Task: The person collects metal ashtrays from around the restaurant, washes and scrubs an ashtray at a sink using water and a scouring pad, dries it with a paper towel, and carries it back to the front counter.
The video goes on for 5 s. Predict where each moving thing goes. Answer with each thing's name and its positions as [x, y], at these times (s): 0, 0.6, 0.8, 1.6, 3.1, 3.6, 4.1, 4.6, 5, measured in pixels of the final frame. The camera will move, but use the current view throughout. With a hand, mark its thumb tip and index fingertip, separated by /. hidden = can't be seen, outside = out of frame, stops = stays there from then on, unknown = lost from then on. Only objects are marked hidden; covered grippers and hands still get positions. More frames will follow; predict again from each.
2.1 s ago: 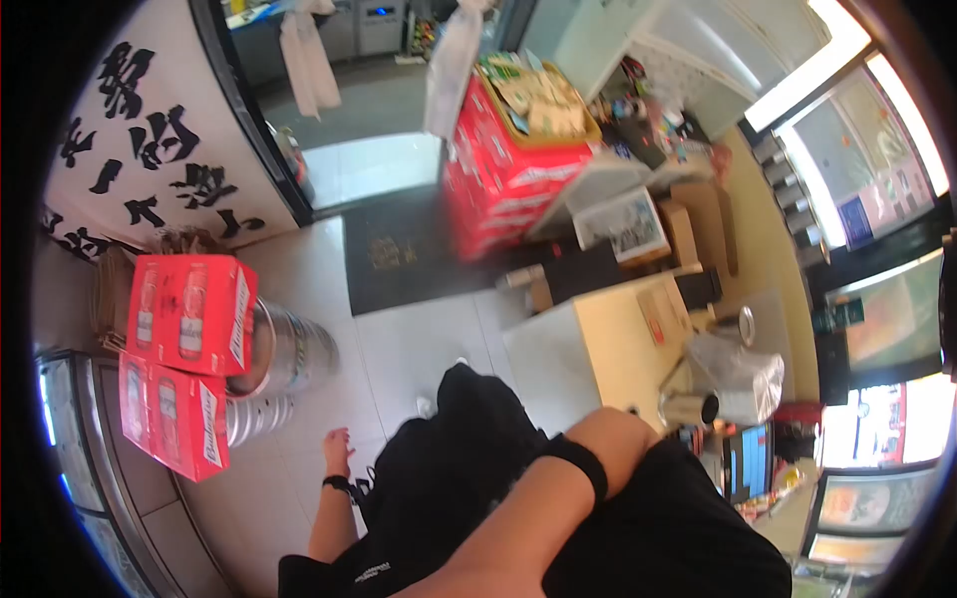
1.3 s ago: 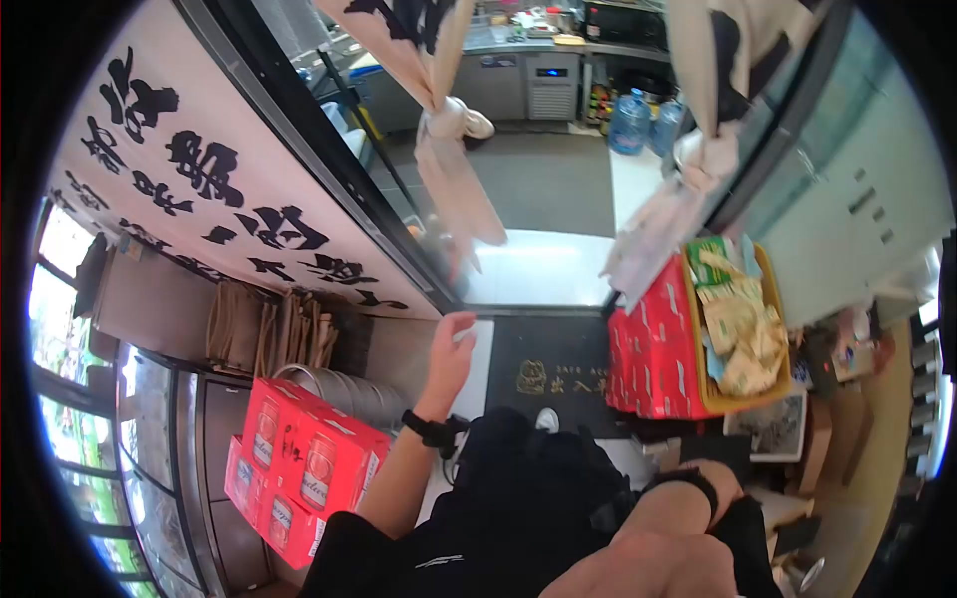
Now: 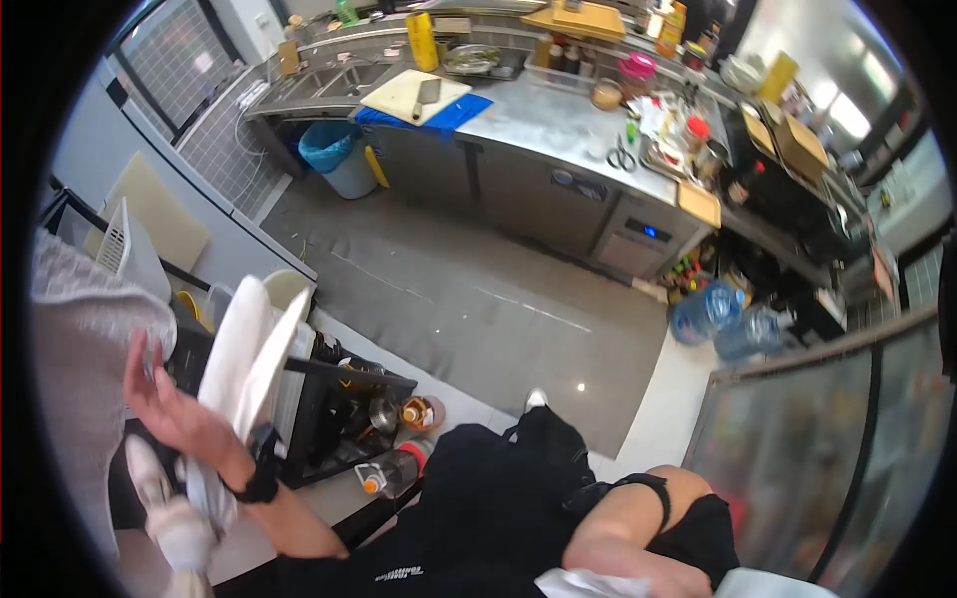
crumpled white tissue: hidden [371, 189] [365, 170] [345, 171] hidden hidden hidden hidden hidden
round metal dish of greens: [471, 60] [471, 60] [471, 60] [471, 60] [474, 51] [549, 9] [580, 8] outside outside
small steel ashtray bowl: hidden [573, 7] [573, 7] [573, 7] [573, 7] [573, 7] [573, 7] [571, 3] [483, 30]
left hand: [157, 373]/[139, 346] [365, 183]/[391, 174] [359, 165]/[371, 161] [311, 284]/[322, 292] [327, 188]/[329, 194] [347, 157]/[345, 163] [334, 162]/[334, 169] [317, 200]/[316, 203] [321, 209]/[326, 214]
right hand: outside [372, 192]/[367, 174] [364, 173]/[357, 146] [341, 166]/[347, 175] [484, 72]/[484, 74] [566, 38]/[565, 40] [598, 28]/[603, 35] [565, 6]/[571, 8] [573, 6]/[574, 4]

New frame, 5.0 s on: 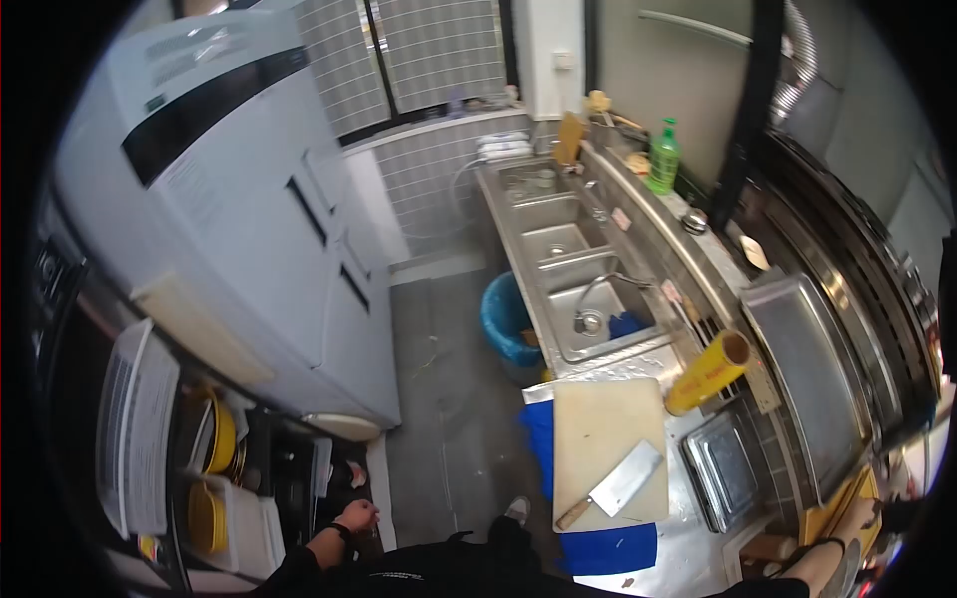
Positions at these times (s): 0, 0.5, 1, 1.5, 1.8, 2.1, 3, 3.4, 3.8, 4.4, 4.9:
small steel ashtray bowl: [720, 584] [357, 551] hidden hidden hidden hidden hidden hidden hidden hidden hidden
left hand: [375, 509]/[378, 512] outside/[348, 593] unknown
right hand: [867, 487]/[871, 484] [388, 570]/[386, 564] unknown

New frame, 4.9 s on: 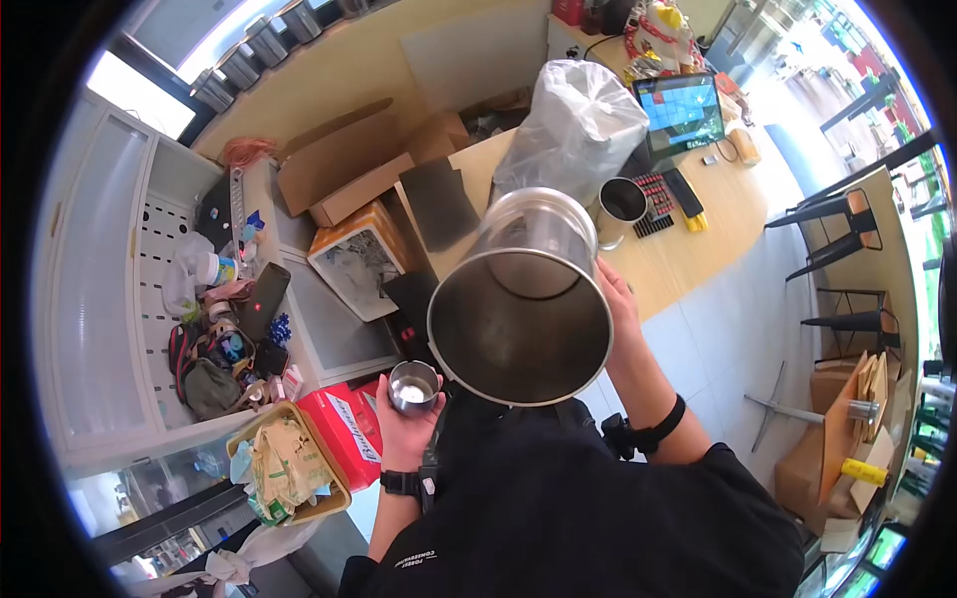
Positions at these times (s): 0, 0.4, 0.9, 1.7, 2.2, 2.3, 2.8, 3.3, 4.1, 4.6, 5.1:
small steel ashtray bowl: [413, 387] [495, 359] [562, 332] hidden hidden hidden hidden hidden hidden hidden hidden
tall steel ashtray canister: [523, 299] [545, 326] [552, 332] [577, 315] [608, 282] stops
tall steel ashtray canister: [266, 42] [266, 42] [266, 42] [266, 42] [266, 42] [266, 42] [266, 42] [274, 43] [429, 203] [565, 383] [571, 364]
small steel ashtray bowl: [250, 28] [250, 28] [250, 28] [250, 28] [250, 28] [250, 28] [250, 28] [254, 29] [413, 176] [602, 399] [575, 402]
left hand: [380, 375]/[409, 365] [457, 340]/[486, 331] [575, 316]/[553, 309] [587, 326]/[582, 321] [365, 197]/[369, 193] [304, 146]/[305, 143] [270, 43]/[258, 36] [262, 41]/[258, 43] [387, 227]/[381, 226] [541, 407]/[546, 406] [548, 403]/[555, 390]
right hand: [593, 264]/[569, 260] [587, 333]/[573, 332] [584, 331]/[575, 332] [597, 325]/[590, 316] [636, 295]/[634, 286] [639, 265]/[647, 251] [499, 230]/[502, 220] [502, 244]/[507, 235] [585, 367]/[582, 362] [587, 407]/[609, 374] [591, 390]/[586, 369]

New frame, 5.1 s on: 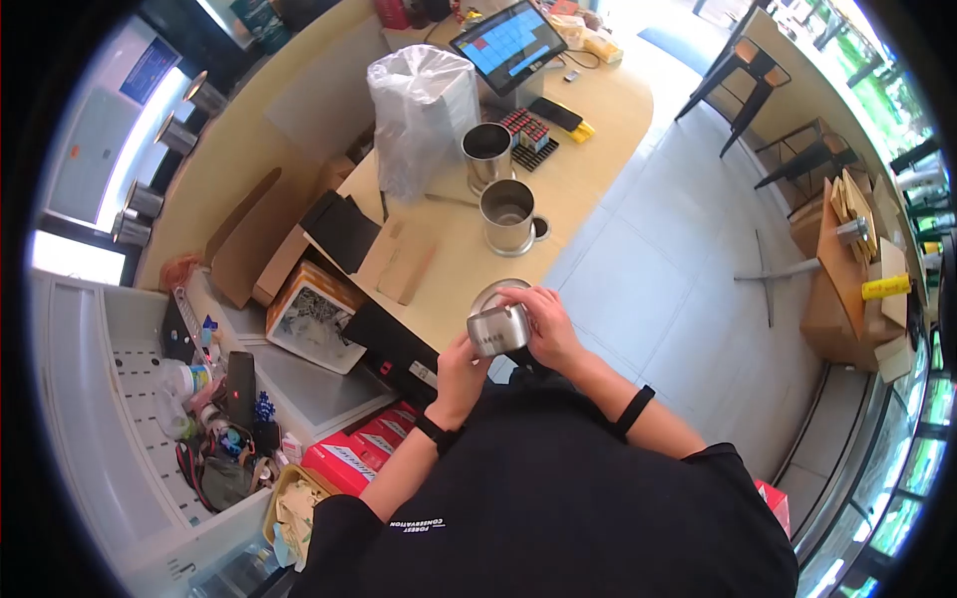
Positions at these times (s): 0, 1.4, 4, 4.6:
tall steel ashtray canister: [504, 306] [508, 301] [570, 177] [570, 177]
small steel ashtray bowl: [498, 329] [548, 291] hidden hidden
tall steel ashtray canister: [132, 230] [132, 230] [162, 228] [444, 314]
small steel ashtray bowl: hidden hidden [145, 226] [438, 306]
left hand: [492, 350]/[491, 334] [465, 324]/[468, 328] [144, 239]/[142, 239] [439, 350]/[439, 347]
right hand: [523, 316]/[504, 297] [565, 312]/[558, 300] [610, 194]/[627, 180] [459, 351]/[435, 299]

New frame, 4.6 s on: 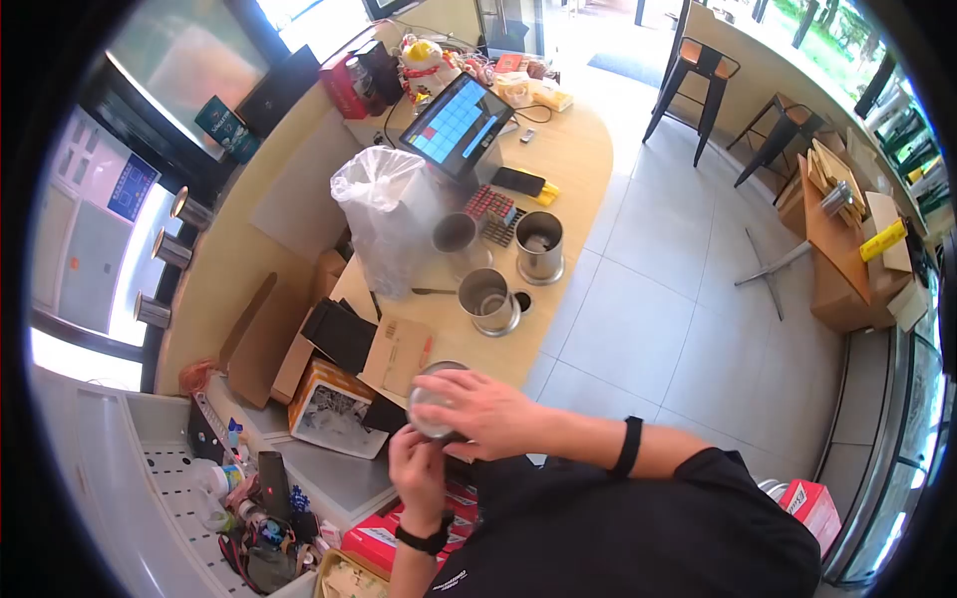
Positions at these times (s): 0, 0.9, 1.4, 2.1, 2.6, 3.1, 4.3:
tall steel ashtray canister: [443, 407] [526, 444] [499, 429] [470, 350] [475, 340] stops
small steel ashtray bowl: [432, 407] [566, 448] hidden hidden hidden hidden hidden
tall steel ashtray canister: [191, 209] [191, 209] [191, 209] [191, 209] [195, 213] [199, 217] [596, 456]
left hand: [438, 446]/[436, 445] [502, 459]/[509, 454] [477, 468]/[488, 456] [186, 314]/[182, 310] unknown
right hand: [452, 448]/[421, 410] [559, 471]/[582, 428] [522, 462]/[518, 456] [472, 380]/[449, 354] unknown

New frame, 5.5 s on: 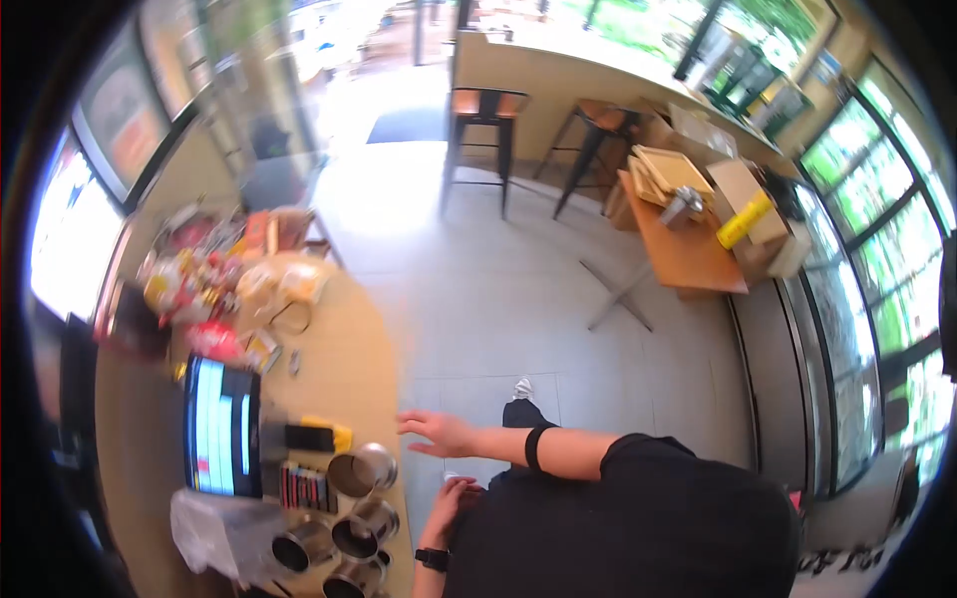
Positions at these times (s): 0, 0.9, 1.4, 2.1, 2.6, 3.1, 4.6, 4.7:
tall steel ashtray canister: [677, 208] [680, 204] [684, 213] [670, 250] [666, 239] [657, 167] [495, 181] [501, 193]
small steel ashtray bowl: [689, 197] [692, 189] [692, 202] [671, 252] [657, 268] [695, 180] [480, 42] [473, 61]
left hand: [463, 483]/[473, 482] [448, 290]/[450, 300] [579, 163]/[577, 169] [680, 236]/[671, 246] [678, 220]/[665, 227] [654, 158]/[660, 137] [517, 161]/[496, 170] [524, 172]/[504, 183]
right hand: [409, 451]/[397, 428] [683, 197]/[703, 193] [684, 203]/[699, 200] [691, 259]/[684, 257] [670, 266]/[664, 265] [693, 174]/[704, 181] [491, 47]/[492, 42] [486, 64]/[485, 58]

